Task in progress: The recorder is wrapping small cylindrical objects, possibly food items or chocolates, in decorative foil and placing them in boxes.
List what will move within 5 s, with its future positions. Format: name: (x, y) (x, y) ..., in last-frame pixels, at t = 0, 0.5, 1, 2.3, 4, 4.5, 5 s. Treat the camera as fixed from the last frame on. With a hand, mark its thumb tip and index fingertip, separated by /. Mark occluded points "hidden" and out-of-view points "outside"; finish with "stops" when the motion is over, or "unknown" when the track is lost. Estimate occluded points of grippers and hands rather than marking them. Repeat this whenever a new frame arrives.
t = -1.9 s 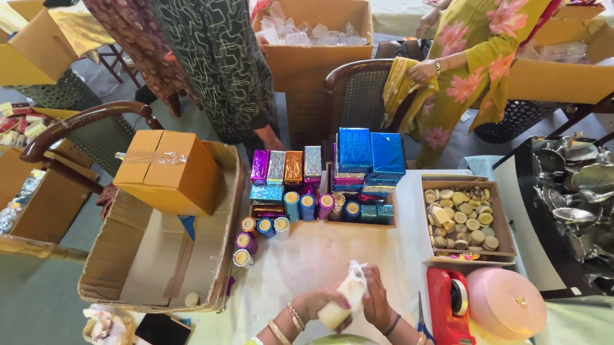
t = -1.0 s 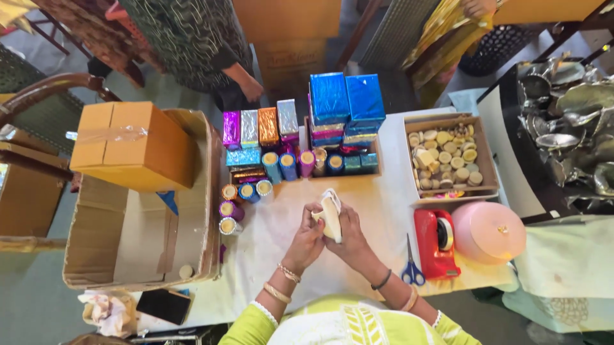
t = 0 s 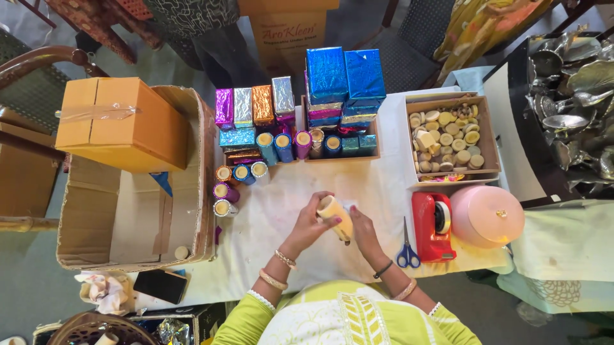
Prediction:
bamboo tube: (336, 217) (336, 233) (337, 248) (331, 189) (319, 214) stops
white wiping cloth: (349, 211) (326, 221) (354, 206) (377, 240) hidden hidden hidden
purple and silver foil sheet: hidden hidden hidden hidden (202, 313) (197, 302) (209, 298)
left hand: (339, 219)/(333, 197) (345, 232)/(336, 199) (349, 239)/(349, 207) (344, 201)/(342, 180) (219, 314)/(213, 318) (235, 307)/(222, 308) (241, 319)/(232, 306)
right hand: (353, 210)/(341, 217) (331, 224)/(334, 212) (363, 203)/(362, 196) (384, 237)/(388, 236) unknown

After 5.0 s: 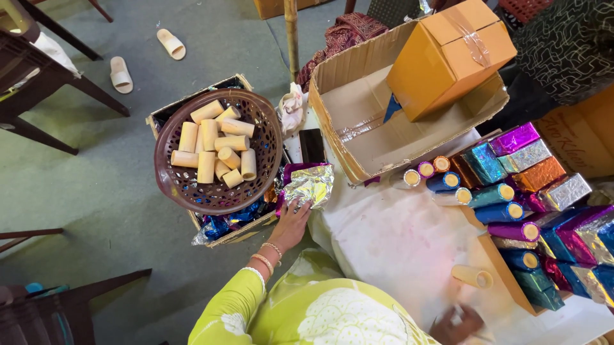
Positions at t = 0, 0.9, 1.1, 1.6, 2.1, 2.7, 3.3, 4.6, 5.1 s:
purple and silver foil sheet: (307, 186) (327, 188) (327, 189) (320, 199) (325, 208) (361, 218) (379, 212) (419, 256) (433, 255)
left hand: (302, 222)/(308, 209) (292, 216)/(294, 197) (290, 211)/(291, 200) (288, 209)/(297, 188) (284, 205)/(289, 201) (285, 202)/(279, 198) (373, 219)/(372, 218) (394, 249)/(403, 235) (398, 250)/(415, 244)

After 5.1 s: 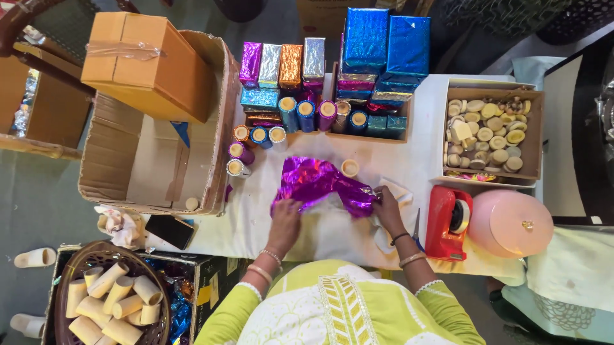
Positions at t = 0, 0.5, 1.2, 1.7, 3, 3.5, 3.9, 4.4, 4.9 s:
purple and silver foil sheet: (321, 186) (319, 190) (313, 204) (307, 200) (304, 199) (310, 197) (305, 200) (307, 208) (316, 230)
left hand: (295, 216)/(296, 200) (325, 233)/(328, 220) (319, 213)/(332, 190) (316, 212)/(325, 198) (318, 215)/(327, 193) (322, 216)/(329, 185) (323, 221)/(325, 186) (319, 239)/(332, 213) (324, 256)/(325, 249)
right hand: (373, 202)/(374, 191) (375, 205)/(375, 194) (363, 194)/(365, 184) (357, 192)/(358, 184) (358, 188)/(362, 181) (359, 217)/(358, 211) (356, 212)/(360, 198) (342, 203)/(348, 185) (331, 208)/(324, 198)

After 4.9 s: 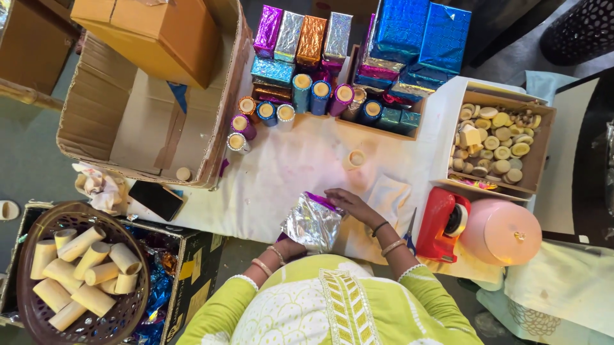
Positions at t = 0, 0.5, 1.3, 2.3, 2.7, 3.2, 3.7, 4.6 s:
purple and silver foil sheet: (313, 221) (303, 211) (313, 193) (312, 201) (312, 201) (310, 196) stops
left hand: (315, 247)/(317, 240) (282, 206)/(294, 199) (270, 187)/(273, 174) (283, 181)/(277, 172) (308, 205)/(314, 189) (302, 204)/(312, 184) stops
right hand: (333, 203)/(327, 191) (354, 198)/(354, 181) (359, 194)/(357, 181) (347, 181)/(351, 174) (347, 182)/(348, 178) (330, 219)/(339, 200) (352, 211)/(351, 200) (345, 209)/(346, 203)

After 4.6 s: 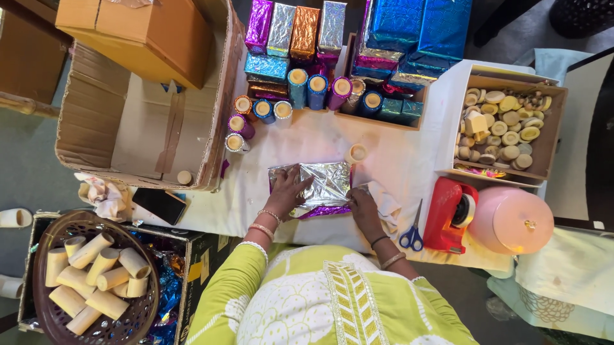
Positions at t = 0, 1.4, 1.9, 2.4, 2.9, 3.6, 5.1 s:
left hand: (302, 200)/(313, 177) (294, 215)/(297, 210) (275, 217)/(280, 210) (270, 211)/(274, 203) (272, 217)/(275, 208) (302, 207)/(304, 183) (302, 214)/(302, 172)
right hand: (348, 202)/(349, 196) (342, 205)/(335, 185) (337, 208)/(336, 188) (335, 217)/(333, 195) (336, 215)/(337, 203) (332, 206)/(337, 199) (333, 200)/(346, 172)

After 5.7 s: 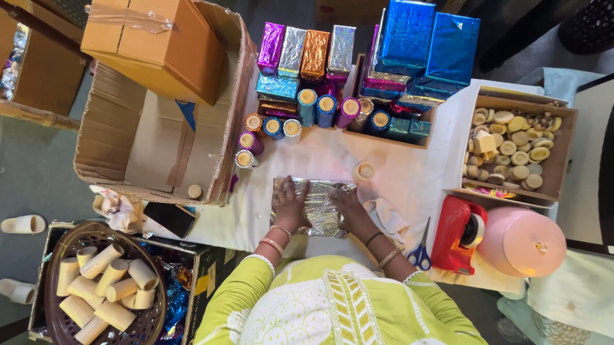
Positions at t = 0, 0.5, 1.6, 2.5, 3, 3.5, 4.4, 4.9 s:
purple and silver foil sheet: (313, 206) (309, 206) (316, 212) (317, 223) stops
blue-handled scissors: (421, 249) (421, 249) (422, 247) (411, 250) (418, 269) (422, 270) (423, 269) (417, 268)
left hand: (310, 230)/(309, 182) (298, 224)/(282, 178) (331, 196)/(327, 190) (337, 208)/(339, 200) (343, 214)/(343, 206) (345, 215)/(345, 209) (345, 222)/(343, 214) (349, 230)/(350, 221)
right hand: (339, 225)/(329, 198) (342, 230)/(341, 186) (413, 260)/(417, 251) (401, 263)/(395, 238) (421, 283)/(383, 267) (427, 284)/(387, 270) (429, 280)/(390, 268) (420, 281)/(386, 265)

